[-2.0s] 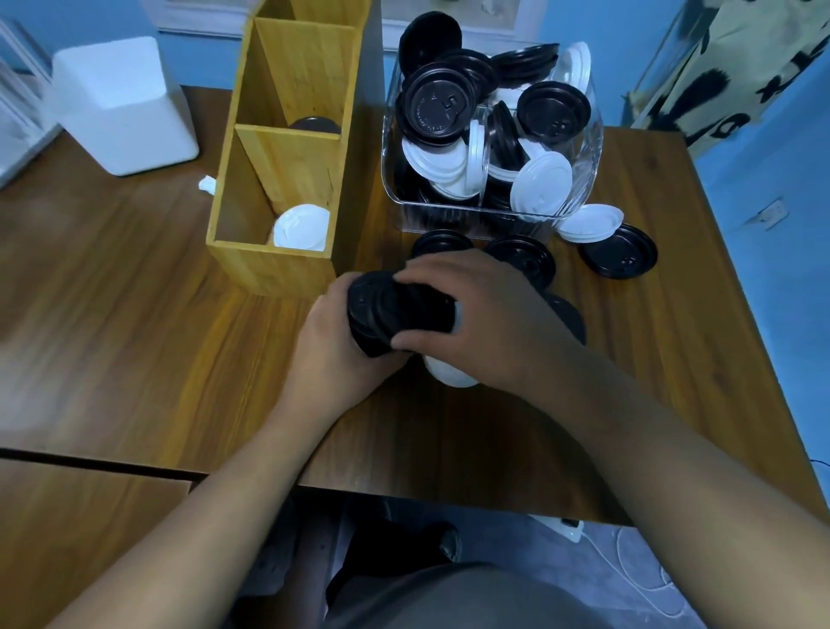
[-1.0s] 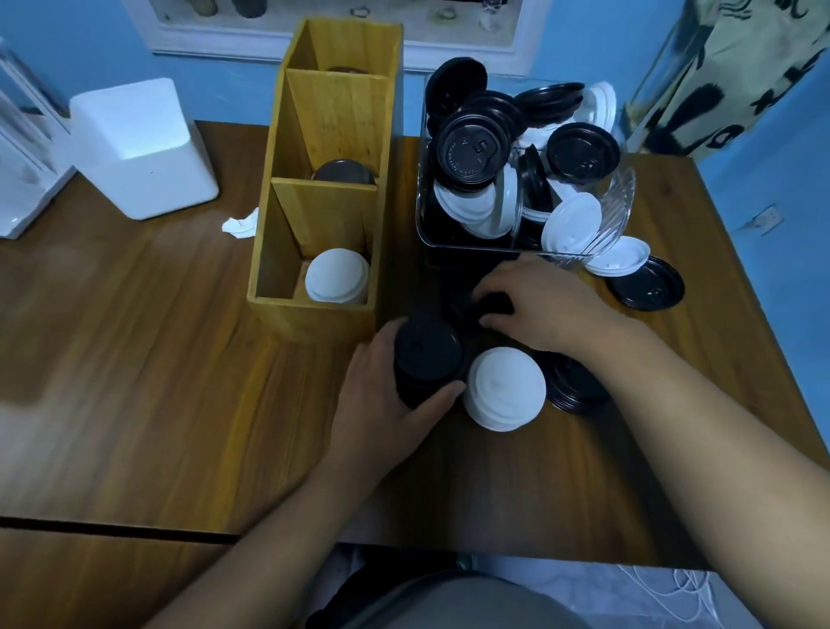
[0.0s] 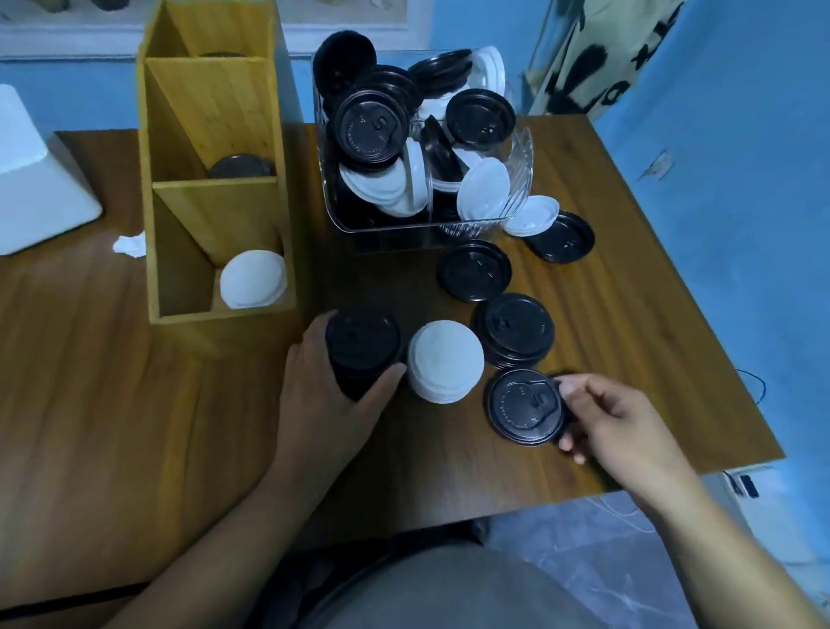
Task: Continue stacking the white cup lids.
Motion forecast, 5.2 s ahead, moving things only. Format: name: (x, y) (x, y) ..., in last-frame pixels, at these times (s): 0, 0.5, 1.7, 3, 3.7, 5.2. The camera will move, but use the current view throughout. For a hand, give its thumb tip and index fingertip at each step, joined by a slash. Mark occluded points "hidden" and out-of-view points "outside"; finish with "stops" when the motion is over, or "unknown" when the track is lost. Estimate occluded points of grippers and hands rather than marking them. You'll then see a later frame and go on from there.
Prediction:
black cup lid: (525, 405) (529, 416) (516, 324) (517, 321) (517, 321) (369, 344)
black cup lid: (473, 271) (473, 271) (473, 271) (556, 235) (599, 359) (591, 359)
right hand: (567, 388)/(546, 397) (520, 458)/(528, 376) (498, 349)/(502, 289) (547, 235)/(566, 231) (624, 358)/(630, 339) (354, 375)/(355, 297)

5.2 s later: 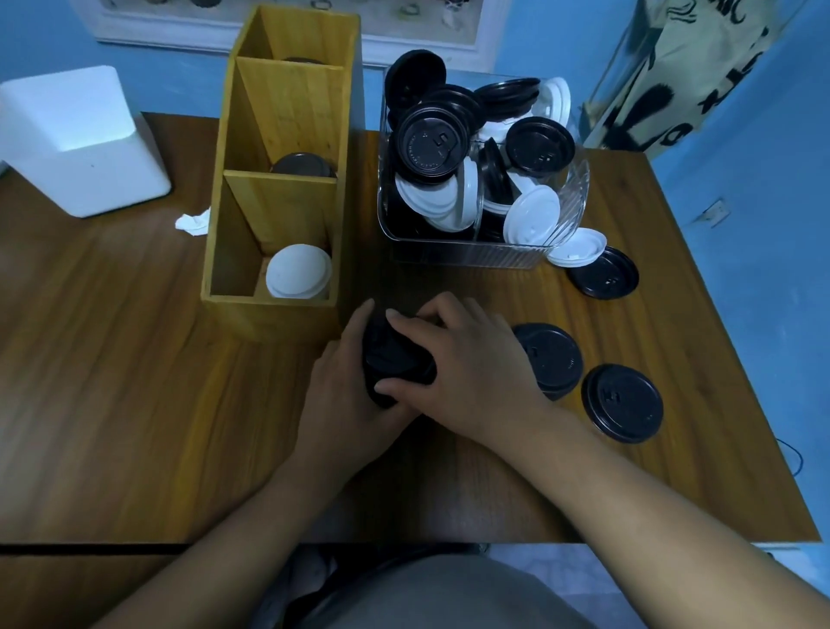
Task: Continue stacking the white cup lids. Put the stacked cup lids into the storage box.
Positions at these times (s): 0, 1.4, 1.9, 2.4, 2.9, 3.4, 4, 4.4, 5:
tall stack of black lids: (386, 364) (399, 354) (399, 353) (399, 352) (401, 352) (403, 351) (400, 352) (400, 352) (422, 341)
stack of white lids: (476, 383) (476, 383) (476, 383) (476, 383) (476, 383) (476, 383) (476, 383) (476, 383) (500, 366)
short stack of black lids: (549, 359) (549, 359) (549, 359) (549, 359) (549, 359) (549, 359) (549, 359) (544, 351) (594, 339)
black cup lid: (622, 402) (548, 352) hidden hidden hidden hidden hidden hidden hidden
black cup lid: (604, 272) (604, 272) (604, 270) (607, 331) (608, 357) (614, 339) (544, 348) hidden hidden
left hand: (426, 390)/(373, 306) (432, 383)/(377, 311) (429, 386)/(378, 312) (430, 388)/(380, 312) (434, 390)/(392, 314) (435, 389)/(395, 313) (437, 385)/(385, 312) (434, 383)/(384, 311) (459, 406)/(425, 323)
right hand: (380, 379)/(392, 303) (535, 394)/(523, 324) (608, 294)/(603, 269) (646, 340)/(622, 343) (636, 392)/(641, 355) (599, 354)/(616, 309) (530, 375)/(535, 327) (534, 373)/(543, 328) (507, 401)/(522, 331)

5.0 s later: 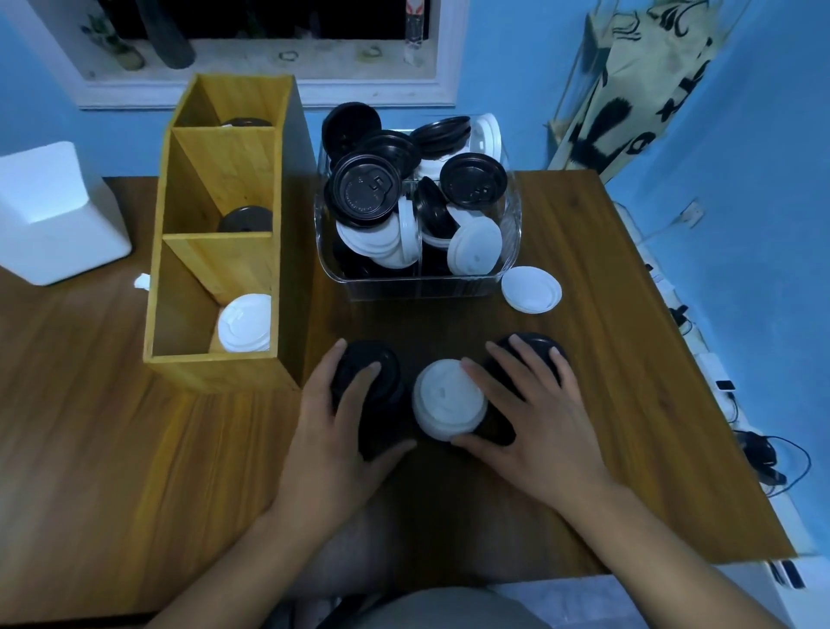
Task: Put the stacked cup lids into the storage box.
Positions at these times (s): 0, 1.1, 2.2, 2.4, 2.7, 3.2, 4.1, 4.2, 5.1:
tall stack of black lids: (368, 381) (387, 346) (388, 343) (389, 343) (389, 342) (387, 343) stops
stack of white lids: (449, 399) (475, 370) stops
short stack of black lids: (525, 370) (557, 344) stops
white cup lid: (530, 289) (454, 310) (537, 452) (514, 383) (478, 362) hidden hidden hidden hidden
white cup lid: hidden (532, 281) (532, 281) (532, 281) (532, 281) (532, 281) (549, 450) (548, 480) (495, 379)
left hand: (410, 445)/(370, 364) (409, 384)/(388, 330) (407, 385)/(389, 328) (407, 384)/(389, 329) (407, 385)/(388, 329) (406, 382)/(373, 319) (412, 385)/(365, 309) (410, 385)/(363, 310) (411, 388)/(357, 311)
right hand: (459, 435)/(469, 362) (466, 297)/(489, 312) (528, 494)/(529, 426) (517, 428)/(508, 358) (481, 393)/(458, 341) (498, 349)/(492, 308) (550, 460)/(545, 432) (545, 478)/(533, 451) (476, 409)/(492, 349)

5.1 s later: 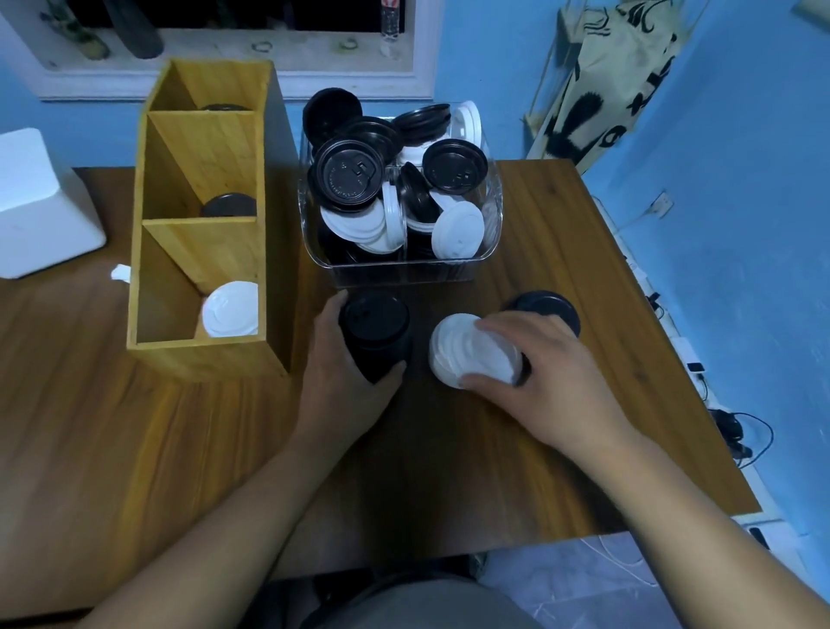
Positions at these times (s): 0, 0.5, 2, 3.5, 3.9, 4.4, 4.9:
tall stack of black lids: (377, 332) (380, 334) (388, 330) (392, 336) (393, 333) (388, 340) (408, 331)
stack of white lids: (456, 351) (454, 348) (456, 322) (456, 322) (456, 322) (456, 322) (464, 327)
short stack of black lids: (545, 315) (545, 315) (545, 315) (545, 315) (545, 315) (545, 315) (525, 326)
black cup lid: (454, 167) (454, 167) (470, 145) (482, 428) (446, 348) (390, 323) hidden
left hand: (400, 370)/(344, 295) (403, 370)/(349, 297) (415, 370)/(361, 292) (417, 377)/(365, 303) (419, 374)/(371, 309) (413, 369)/(371, 312) (428, 376)/(402, 304)
right hand: (465, 383)/(478, 327) (450, 367)/(459, 329) (470, 156)/(475, 156) (467, 462)/(478, 386) (425, 378)/(442, 322) (370, 351)/(385, 306) (487, 348)/(501, 295)

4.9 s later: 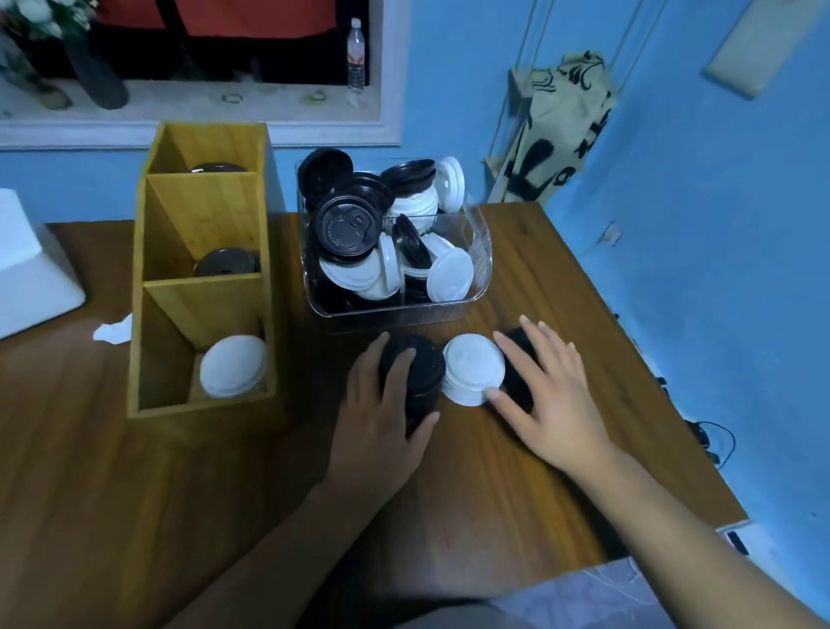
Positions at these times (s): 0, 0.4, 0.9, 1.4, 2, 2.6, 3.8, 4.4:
tall stack of black lids: (414, 374) (473, 345) (473, 340) (395, 384) (388, 387) (386, 386) (380, 394) (390, 387)
stack of white lids: (472, 368) (531, 346) (536, 333) (517, 336) stops
short stack of black lids: (521, 361) (578, 340) (566, 334) (576, 325) stops
small bunch of black lids: (346, 227) (346, 227) (346, 227) (344, 228) (394, 223) (482, 414) (488, 444) (497, 423)
left hand: (435, 417)/(407, 348) (484, 382)/(471, 324) (490, 378)/(451, 311) (413, 421)/(378, 349) (407, 422)/(368, 350) (401, 426)/(364, 353) (407, 416)/(366, 348) (408, 412)/(375, 348)
right hand: (491, 386)/(498, 333) (544, 368)/(542, 324) (545, 336)/(548, 297) (365, 262)/(339, 203) (383, 246)/(381, 250) (498, 409)/(521, 385) (388, 400)/(371, 360) (484, 447)/(497, 392)

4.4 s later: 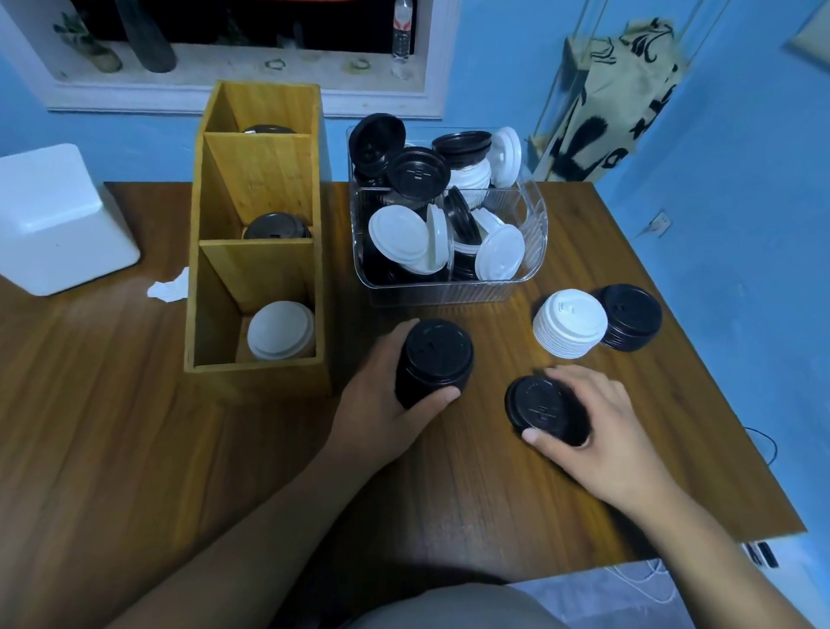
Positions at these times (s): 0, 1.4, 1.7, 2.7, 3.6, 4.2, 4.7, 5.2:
small bunch of black lids: (545, 409) (472, 355) (433, 347) hidden hidden hidden hidden hidden
black cup lid: (460, 218) (460, 218) (460, 218) (460, 218) (504, 324) (500, 386) (441, 345) (433, 345)
left hand: (452, 389)/(421, 323) (454, 392)/(423, 327) (445, 395)/(423, 333) (445, 386)/(419, 328) (456, 391)/(406, 317) (455, 389)/(407, 318) (450, 391)/(415, 328) (443, 390)/(399, 313)
right hand: (527, 432)/(543, 377) (452, 374)/(470, 319) (413, 373)/(424, 312) (416, 368)/(407, 322) (536, 337)/(535, 312) (481, 411)/(494, 355) (423, 368)/(428, 318) (415, 375)/(416, 328)

